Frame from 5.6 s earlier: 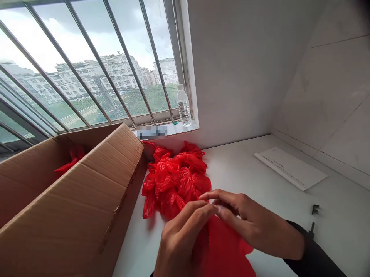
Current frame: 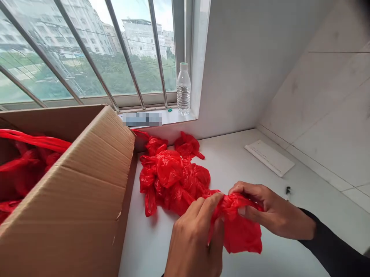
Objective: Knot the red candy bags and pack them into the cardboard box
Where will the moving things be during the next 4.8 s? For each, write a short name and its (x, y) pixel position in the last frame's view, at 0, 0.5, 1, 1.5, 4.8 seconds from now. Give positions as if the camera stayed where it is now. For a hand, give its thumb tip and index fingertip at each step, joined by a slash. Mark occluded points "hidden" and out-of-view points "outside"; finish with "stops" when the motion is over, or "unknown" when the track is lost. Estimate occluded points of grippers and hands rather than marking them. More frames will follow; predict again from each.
red plastic candy bag: (237, 225) (219, 241) (223, 255) (223, 241) hidden
right hand: (236, 210)/(234, 212) (227, 243)/(224, 238) (233, 252)/(223, 246) (235, 238)/(225, 228) unknown

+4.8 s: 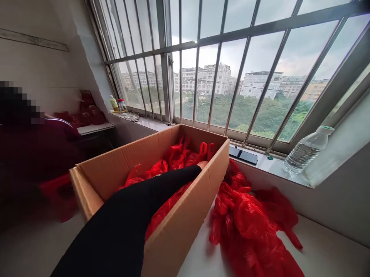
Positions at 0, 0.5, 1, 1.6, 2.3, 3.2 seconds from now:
red plastic candy bag: (200, 157) (209, 136) outside outside outside outside
left hand: (215, 153)/(211, 149) (215, 123)/(210, 123) outside outside outside outside

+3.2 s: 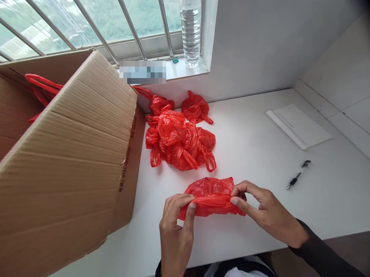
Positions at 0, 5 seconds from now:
red plastic candy bag: (212, 197) (202, 214)
left hand: (194, 206)/(199, 201) (168, 244)/(172, 251)

